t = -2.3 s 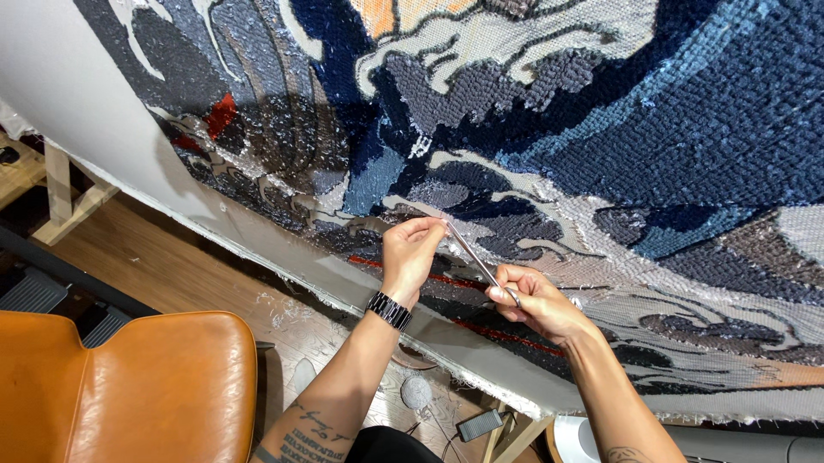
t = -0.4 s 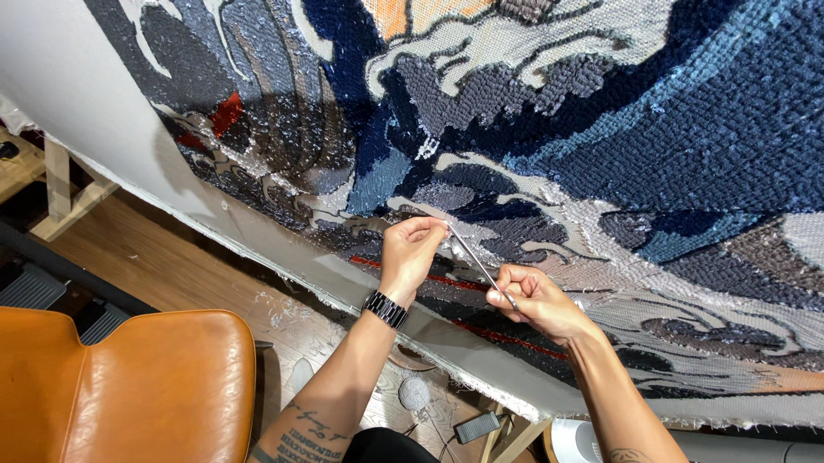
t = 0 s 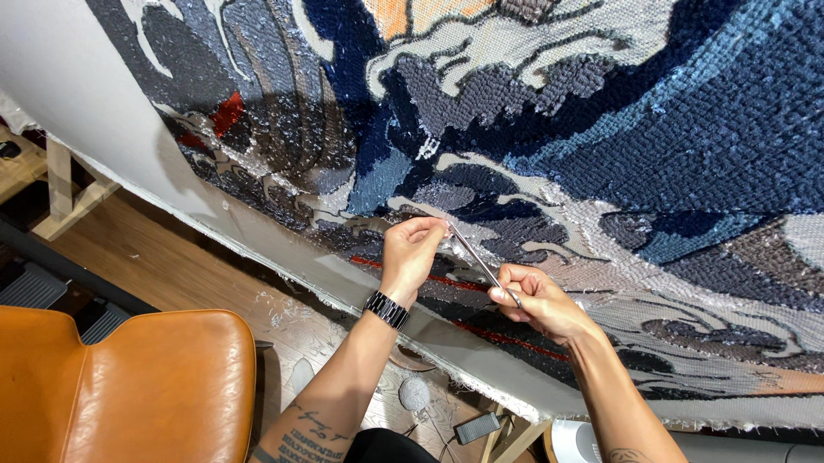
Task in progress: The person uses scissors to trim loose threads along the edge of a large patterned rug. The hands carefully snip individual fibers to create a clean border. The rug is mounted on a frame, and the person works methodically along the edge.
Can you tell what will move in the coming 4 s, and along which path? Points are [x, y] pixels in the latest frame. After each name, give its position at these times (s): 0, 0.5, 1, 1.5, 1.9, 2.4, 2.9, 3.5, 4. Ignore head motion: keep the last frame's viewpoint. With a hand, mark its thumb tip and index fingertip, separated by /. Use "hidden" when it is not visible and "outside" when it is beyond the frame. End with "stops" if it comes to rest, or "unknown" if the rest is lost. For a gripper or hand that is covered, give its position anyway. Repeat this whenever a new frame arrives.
metal scissors: [488, 273] [485, 272] [502, 281] [509, 296] [494, 287] [486, 280] [503, 294] stops
left hand: [446, 229]/[445, 221] [445, 230]/[444, 220] [449, 237]/[438, 236] [451, 270]/[448, 264] [452, 238]/[444, 236] [447, 238]/[446, 233] [461, 248]/[454, 259] [465, 258]/[454, 256] [462, 260]/[454, 256]
right hand: [491, 292]/[500, 297] [488, 293]/[496, 292] [509, 306]/[518, 311] [516, 322]/[527, 327] [501, 313]/[511, 317] [489, 301]/[497, 305] [510, 318]/[519, 323] [510, 326]/[518, 332] [503, 322]/[512, 326]

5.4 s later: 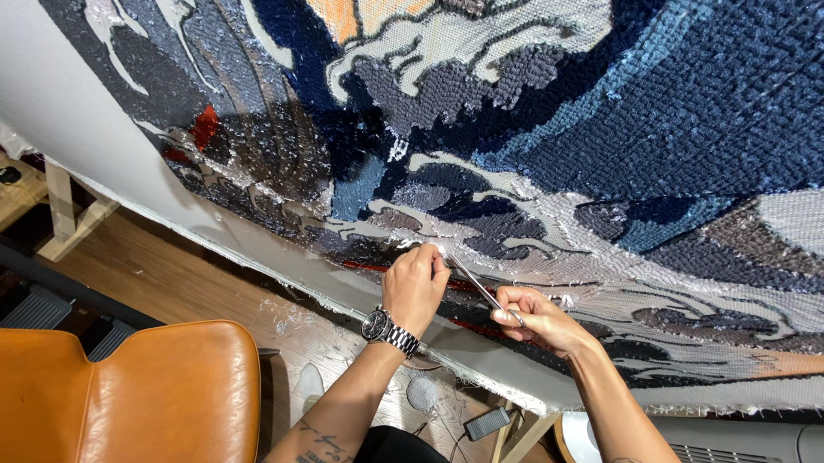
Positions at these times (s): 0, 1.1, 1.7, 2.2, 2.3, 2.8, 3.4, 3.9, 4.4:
left hand: [437, 262]/[435, 261] [443, 255]/[443, 252] [440, 251]/[441, 251] [446, 254]/[441, 249] [446, 254]/[442, 250] [446, 248]/[440, 248] [441, 251]/[441, 250] [437, 252]/[439, 252] [442, 247]/[442, 251]

